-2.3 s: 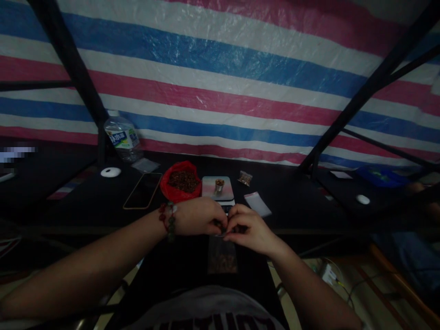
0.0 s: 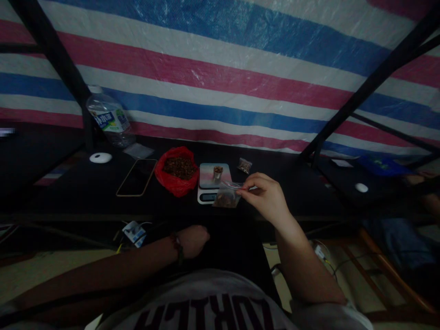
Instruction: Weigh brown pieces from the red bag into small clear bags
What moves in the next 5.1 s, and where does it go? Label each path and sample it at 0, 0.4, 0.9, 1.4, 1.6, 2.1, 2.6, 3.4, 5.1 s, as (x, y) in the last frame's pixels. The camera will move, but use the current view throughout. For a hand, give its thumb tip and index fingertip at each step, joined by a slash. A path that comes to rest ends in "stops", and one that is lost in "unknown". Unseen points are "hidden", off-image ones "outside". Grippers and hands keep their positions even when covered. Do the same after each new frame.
small clear zip bag with brown pieces: (227, 195) (230, 196) (231, 198) (216, 207) (210, 206) (206, 190) (198, 199) (195, 189) (172, 183)
right hand: (239, 191)/(243, 193) (240, 192)/(244, 193) (239, 195)/(243, 196) (221, 205)/(223, 207) (214, 206)/(215, 208) (215, 191)/(214, 192) (207, 201)/(207, 201) (219, 178)/(218, 163) (173, 180)/(175, 180)

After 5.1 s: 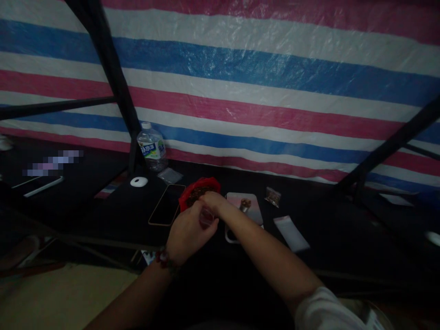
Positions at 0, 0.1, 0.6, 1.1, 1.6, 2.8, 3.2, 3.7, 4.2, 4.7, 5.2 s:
left hand: (215, 220)/(209, 211) (215, 220)/(209, 213) (215, 219)/(208, 210) (216, 219)/(212, 207) (216, 219)/(208, 204) (218, 222)/(212, 209) (220, 225)/(214, 211) (218, 223)/(213, 208) (218, 227)/(214, 210) (217, 226)/(212, 209) (208, 220)/(202, 204)
right hand: (201, 208)/(203, 209) (203, 208)/(203, 209) (202, 204)/(203, 206) (202, 203)/(202, 203) (227, 187)/(222, 184) (248, 201)/(243, 200) (236, 203)/(234, 201) (244, 189)/(241, 188) (246, 200)/(243, 201) (249, 193)/(242, 193) (198, 214)/(199, 215)

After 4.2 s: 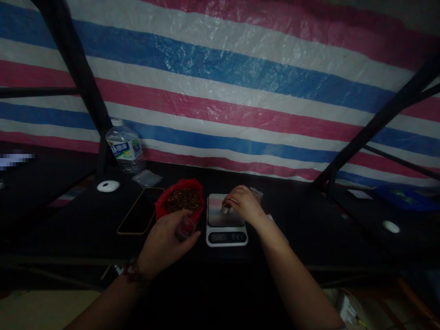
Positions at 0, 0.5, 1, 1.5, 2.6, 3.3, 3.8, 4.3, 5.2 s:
small clear zip bag with brown pieces: (185, 228) (184, 227) (173, 225) (185, 233) (200, 242) (217, 221) (222, 206) (220, 193) (215, 224)
small clear measuring cup: (226, 206) (226, 206) (226, 206) (226, 206) (229, 207) (234, 212) (229, 200) (231, 180) (232, 207)
left hand: (196, 232)/(192, 213) (195, 230)/(190, 213) (184, 225)/(178, 208) (195, 235)/(192, 213) (208, 251)/(210, 228) (228, 229)/(223, 210) (233, 209)/(231, 198) (231, 195)/(228, 186) (221, 205)/(223, 202)
right hand: (227, 201)/(224, 202) (230, 194)/(224, 194) (176, 220)/(177, 221) (226, 204)/(231, 185) (226, 213)/(227, 196) (231, 221)/(230, 204) (234, 206)/(224, 195) (234, 186)/(227, 172) (235, 211)/(234, 193)

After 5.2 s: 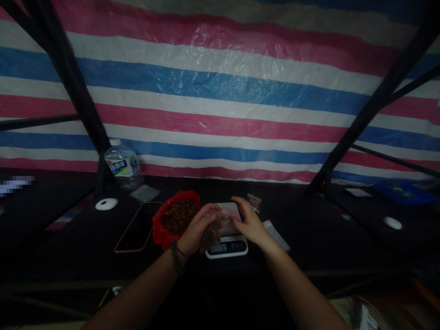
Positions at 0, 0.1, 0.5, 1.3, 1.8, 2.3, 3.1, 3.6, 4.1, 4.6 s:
small clear zip bag with brown pieces: (212, 234) (213, 236) (225, 236) (230, 230) (228, 235) (226, 237) (226, 243) (228, 240) (270, 199) (269, 204)
left hand: (216, 214)/(220, 210) (220, 219)/(225, 216) (229, 244)/(229, 236) (218, 221)/(218, 221) (220, 224)/(219, 226) (221, 227)/(221, 230) (224, 235)/(226, 238) (220, 228)/(218, 233) (218, 221)/(213, 227) (219, 224)/(214, 230)
right hand: (232, 218)/(230, 201) (230, 223)/(225, 211) (235, 227)/(236, 228) (238, 222)/(238, 224) (235, 223)/(235, 223) (233, 228)/(232, 229) (227, 233)/(227, 237) (233, 227)/(236, 231) (275, 188)/(273, 193) (266, 229)/(267, 219)

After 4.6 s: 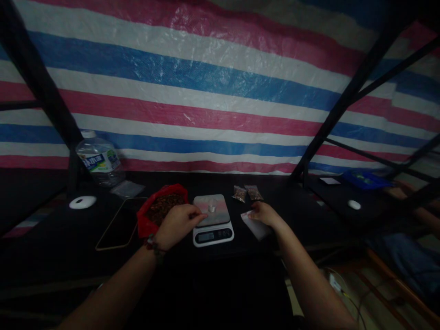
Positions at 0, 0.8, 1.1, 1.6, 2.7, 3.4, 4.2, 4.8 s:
small clear measuring cup: (212, 206) (212, 206) (212, 206) (212, 206) (212, 206) (212, 206) (208, 206) (175, 203)
empty small clear zip bag: (256, 225) (246, 211) (234, 228) (212, 249) (202, 228) (199, 244) (128, 206) (133, 209)
left hand: (205, 214)/(201, 221) (203, 215)/(198, 220) (212, 220)/(213, 223) (209, 246)/(211, 249) (200, 236)/(192, 247) (205, 264)/(208, 227) (143, 207)/(135, 204) unknown
right hand: (251, 217)/(252, 208) (256, 201)/(253, 198) (240, 213)/(232, 216) (215, 235)/(210, 232) (215, 231)/(208, 231) (200, 250)/(195, 237) (207, 207)/(203, 198) (177, 205)/(174, 203)

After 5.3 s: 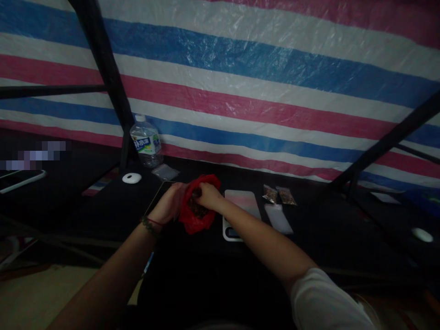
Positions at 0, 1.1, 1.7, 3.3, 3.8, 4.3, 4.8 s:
small clear measuring cup: (196, 195) (198, 202) (195, 198) (223, 192) (242, 203) stops
empty small clear zip bag: (180, 195) hidden (178, 194) (174, 185) (219, 223) (248, 254) (237, 249)
left hand: (185, 184)/(190, 188) (184, 186)/(197, 186) (179, 188)/(192, 187) (171, 182)/(174, 175) (227, 235)/(229, 207) (257, 272)/(256, 233) (238, 266)/(240, 237)
right hand: (195, 199)/(193, 194) (203, 205)/(194, 204) (195, 207)/(191, 201) (223, 197)/(223, 184) (247, 208)/(248, 194) (250, 253)/(245, 259) (249, 245)/(243, 243)

